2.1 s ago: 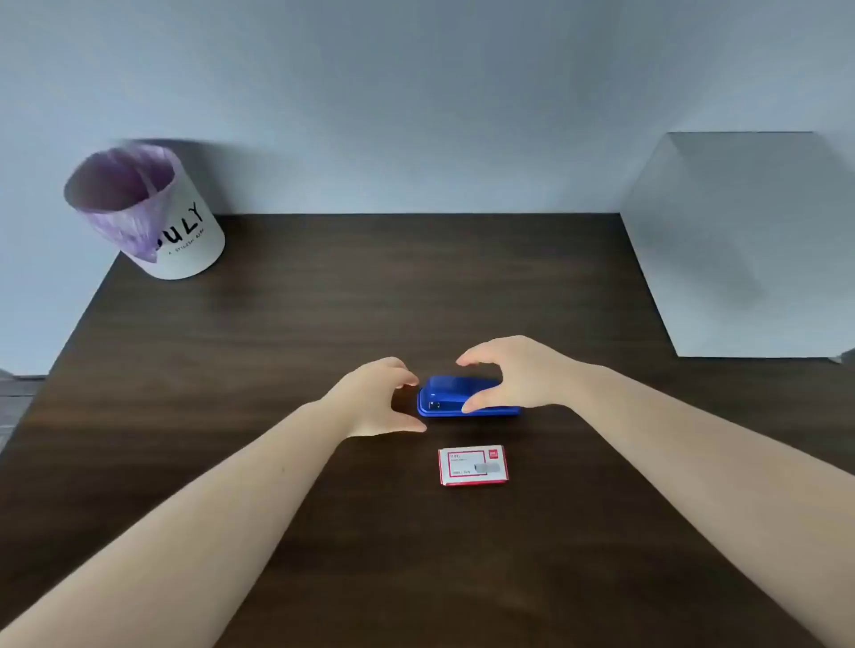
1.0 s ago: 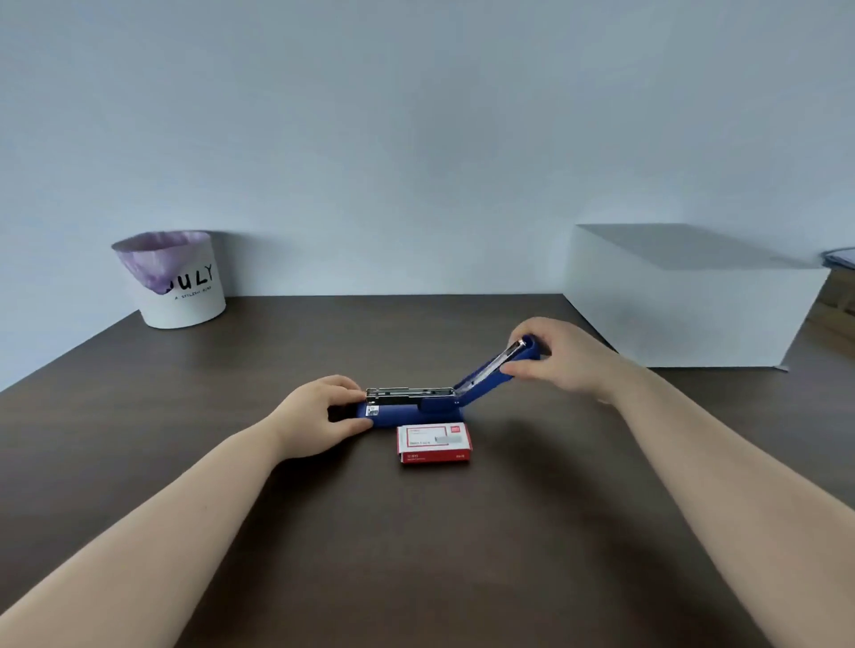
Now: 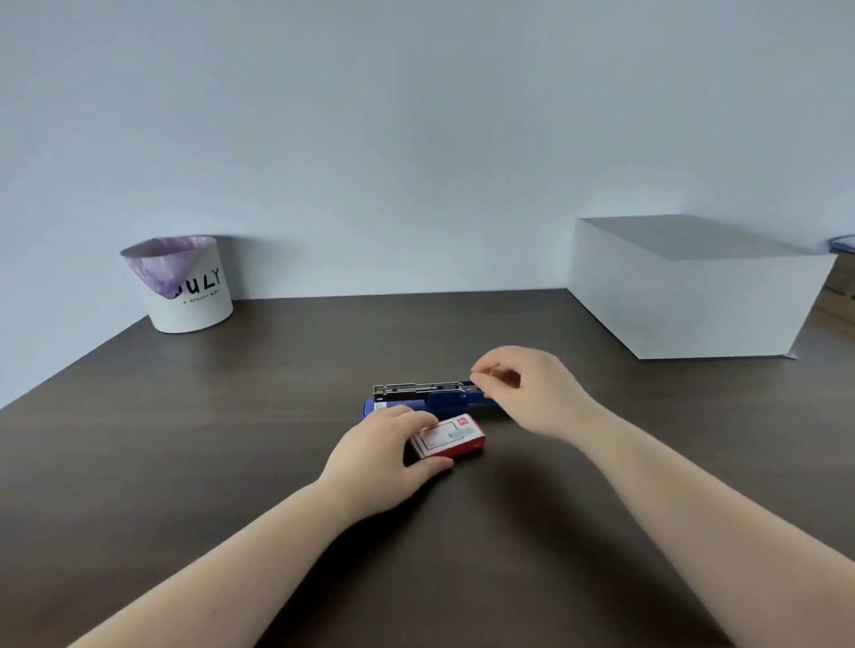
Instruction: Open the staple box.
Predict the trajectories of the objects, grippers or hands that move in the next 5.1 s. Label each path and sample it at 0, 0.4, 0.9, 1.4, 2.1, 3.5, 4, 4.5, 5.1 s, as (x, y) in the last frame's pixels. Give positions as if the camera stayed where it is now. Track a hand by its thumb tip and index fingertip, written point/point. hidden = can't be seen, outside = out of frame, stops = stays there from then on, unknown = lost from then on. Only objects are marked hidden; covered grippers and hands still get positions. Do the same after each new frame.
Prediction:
red and white staple box: (448, 437) (441, 415) (441, 404) (434, 405) (424, 394) (430, 405) (429, 409) (425, 402) (414, 386)
left hand: (455, 456)/(445, 409) (438, 437)/(430, 395) (430, 424)/(429, 388) (422, 423)/(418, 386) (413, 399)/(408, 365) (415, 415)/(414, 380) (414, 419)/(414, 384) (410, 416)/(409, 381) (399, 400)/(394, 370)
right hand: (477, 374)/(471, 374) (460, 387)/(450, 396) (473, 395)/(453, 388) (476, 399)/(466, 389) (490, 405)/(472, 401) (457, 425)/(464, 424) (463, 416)/(459, 404) (465, 402)/(465, 398) (492, 394)/(471, 374)

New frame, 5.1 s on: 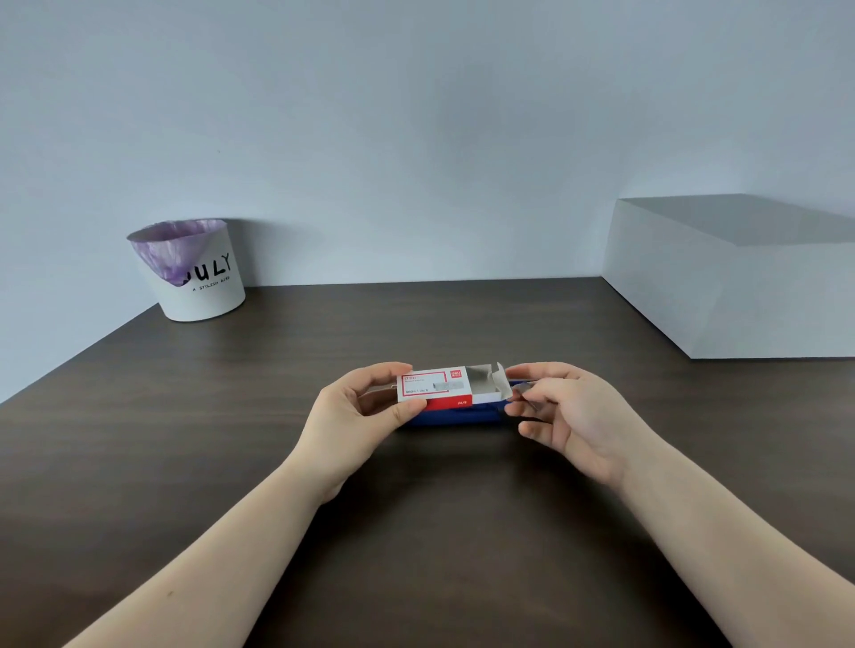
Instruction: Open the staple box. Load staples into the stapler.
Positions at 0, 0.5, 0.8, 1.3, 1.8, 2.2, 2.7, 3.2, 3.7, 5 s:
blue stapler: (465, 412) (465, 412) (465, 412) (465, 412) (465, 412) (465, 412) (454, 405) stops
red and white staple box: (437, 389) (446, 403) (450, 407) (453, 424) (461, 452) stops
strip of metal staples: (521, 389) hidden hidden hidden (527, 409) (506, 395) (480, 380) (455, 364) (457, 378) hidden
left hand: (421, 407)/(415, 371) (431, 427)/(425, 384) (435, 432)/(431, 389) (440, 448)/(432, 402) (450, 483)/(443, 425) (373, 377)/(377, 386) (403, 426)/(403, 385) (416, 414)/(406, 396) stops
right hand: (527, 400)/(502, 376) (495, 394)/(490, 404) (493, 399)/(496, 408) (493, 410)/(487, 420) (515, 390)/(489, 397) (504, 368)/(494, 354) (447, 372)/(433, 359) (443, 372)/(429, 347) (445, 384)/(433, 361) (435, 390)/(421, 370)

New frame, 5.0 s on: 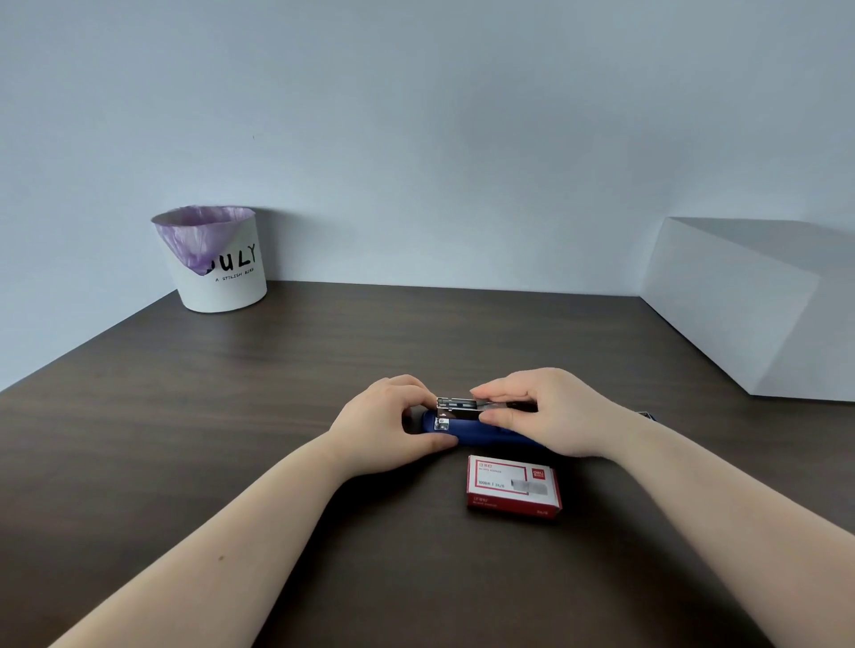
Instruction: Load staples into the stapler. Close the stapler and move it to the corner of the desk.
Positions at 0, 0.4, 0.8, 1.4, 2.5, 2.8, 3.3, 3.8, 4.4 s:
blue stapler: (489, 426) (493, 424) (494, 423) (497, 424) (506, 427) (519, 404) (574, 332) (644, 299) (643, 296)
left hand: (456, 438)/(444, 413) (455, 439)/(444, 415) (456, 438)/(446, 412) (456, 437)/(443, 412) (454, 444)/(446, 420) (404, 382)/(413, 382) (512, 331)/(498, 350) (554, 316)/(540, 326) (554, 318)/(542, 326)
right hand: (481, 411)/(464, 386) (513, 404)/(490, 399) (489, 405)/(479, 400) (482, 390)/(481, 391) (484, 412)/(469, 384) (512, 404)/(515, 393) (576, 334)/(589, 332) (652, 301)/(665, 301) (651, 301)/(658, 298)

